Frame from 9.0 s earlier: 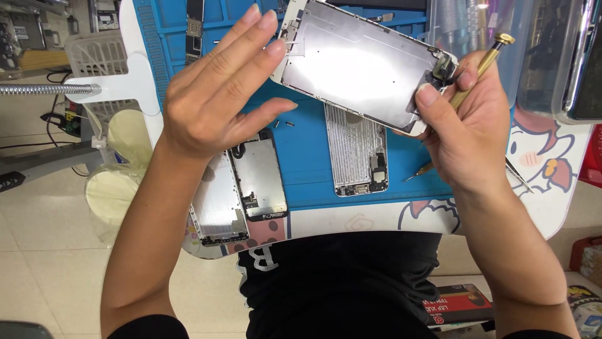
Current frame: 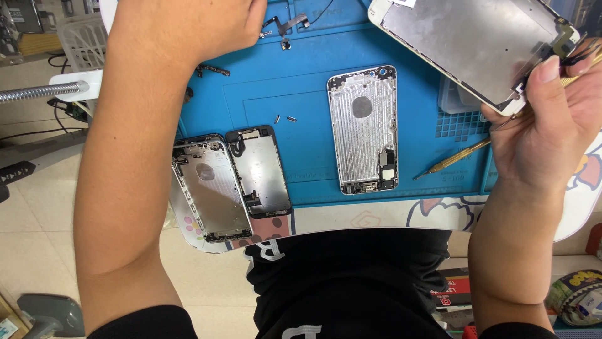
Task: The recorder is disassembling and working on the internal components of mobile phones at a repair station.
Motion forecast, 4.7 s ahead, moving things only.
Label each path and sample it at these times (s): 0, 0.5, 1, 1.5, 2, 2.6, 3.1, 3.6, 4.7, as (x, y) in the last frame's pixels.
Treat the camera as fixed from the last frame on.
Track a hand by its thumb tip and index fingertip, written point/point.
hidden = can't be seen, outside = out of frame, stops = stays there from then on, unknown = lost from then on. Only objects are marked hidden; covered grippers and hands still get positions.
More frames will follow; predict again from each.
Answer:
gold precision screwdriver: (576, 73) (573, 77) (571, 80) (551, 79) (548, 87) (563, 83) (558, 83) (551, 77) (561, 79)
white-framed phone screen assembly: (470, 42) (470, 45) (459, 40) (441, 45) (443, 52) (456, 44) (451, 45) (442, 46) (450, 40)
right hand: (545, 73)/(553, 54) (542, 69)/(547, 56) (533, 71)/(555, 80) (510, 78)/(533, 92) (511, 83)/(535, 94) (526, 78)/(550, 78) (520, 77)/(542, 74) (510, 77)/(536, 78) (517, 89)/(533, 93)

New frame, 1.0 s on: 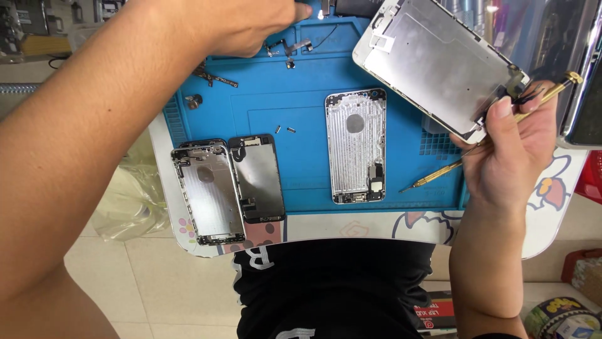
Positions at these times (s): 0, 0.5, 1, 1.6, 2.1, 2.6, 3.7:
gold precision screwdriver: (534, 106) (518, 105) (515, 112) (528, 109) (523, 109) (518, 104) (527, 105)
white-framed phone screen assembly: (439, 68) (423, 72) (425, 78) (437, 72) (432, 72) (425, 72) (432, 68)
left hand: (271, 12)/(293, 4) (260, 34)/(287, 26) (271, 25)/(317, 12) (268, 22)/(294, 10) (270, 17)/(300, 7) (268, 2)/outside (261, 10)/outside
right hand: (502, 97)/(522, 106) (483, 103)/(503, 115) (484, 107)/(505, 117) (497, 104)/(517, 104) (491, 102)/(510, 101) (484, 102)/(506, 103) (491, 112)/(504, 116)

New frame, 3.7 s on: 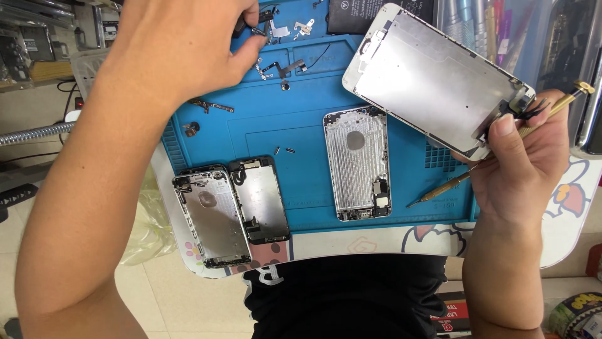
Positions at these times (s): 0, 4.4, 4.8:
gold precision screwdriver: (541, 120) (556, 126) (564, 126)
white-framed phone screen assembly: (436, 81) (479, 79) (488, 79)
black phone battery: (372, 13) (372, 13) (328, 68)
right hand: (501, 128)/(516, 131) (534, 111)/(539, 93) (542, 108)/(548, 102)

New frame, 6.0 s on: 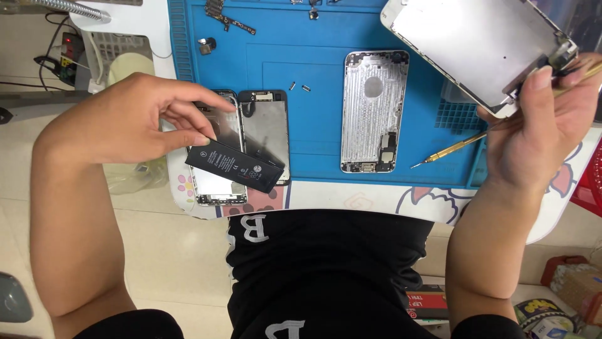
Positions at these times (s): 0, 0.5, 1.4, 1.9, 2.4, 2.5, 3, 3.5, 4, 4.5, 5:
gold precision screwdriver: (563, 89) (537, 166) (531, 212) (550, 224) (577, 254) (573, 259) (491, 256) (471, 246) (445, 238) (503, 208) (527, 30)
white-framed phone screen assembly: (478, 40) (453, 110) (463, 153) (471, 162) stops
left hand: (200, 141)/(235, 109) (198, 152)/(206, 142) (230, 173)/(236, 144) (329, 227)/(341, 211) (395, 253)/(406, 241) (407, 260)/(417, 246) (430, 267)/(431, 255) (407, 248)/(411, 245) (391, 241)/(395, 238) (401, 231)/(409, 216) (413, 190)/(427, 174)
right hand: (539, 81)/(557, 85) (503, 150)/(530, 162) (522, 197)/(528, 203) (567, 216)/(555, 203) outside/(582, 251) outside/(571, 266) (539, 267)/(481, 252) (508, 252)/(462, 233) (432, 240)/(417, 231) (478, 203)/(466, 196) (496, 27)/(491, 14)

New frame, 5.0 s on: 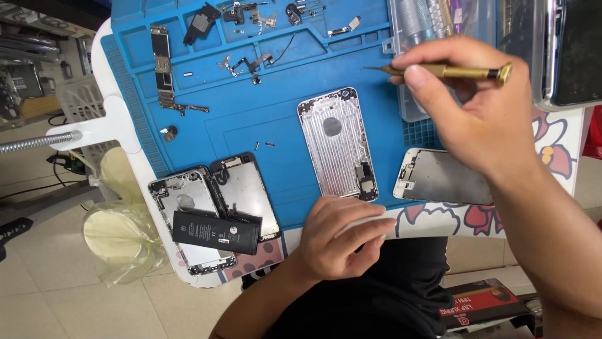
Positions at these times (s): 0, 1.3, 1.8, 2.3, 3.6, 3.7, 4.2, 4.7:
gold precision screwdriver: (442, 72) outside outside (435, 61) (465, 197) (465, 205) (471, 246) (412, 281)
left hand: (380, 234)/(387, 220) (387, 241)/(393, 223) (383, 235)/(392, 221) (336, 205)/(321, 188) (251, 27)/(238, 26) (250, 21)/(232, 21) (225, 100)/(207, 96) (225, 254)/(222, 219)
right hand: (410, 73)/(403, 60) outside outside (407, 72)/(387, 70) (460, 199)/(436, 186) (465, 210)/(440, 195) (468, 251)/(448, 235) (400, 285)/(391, 282)

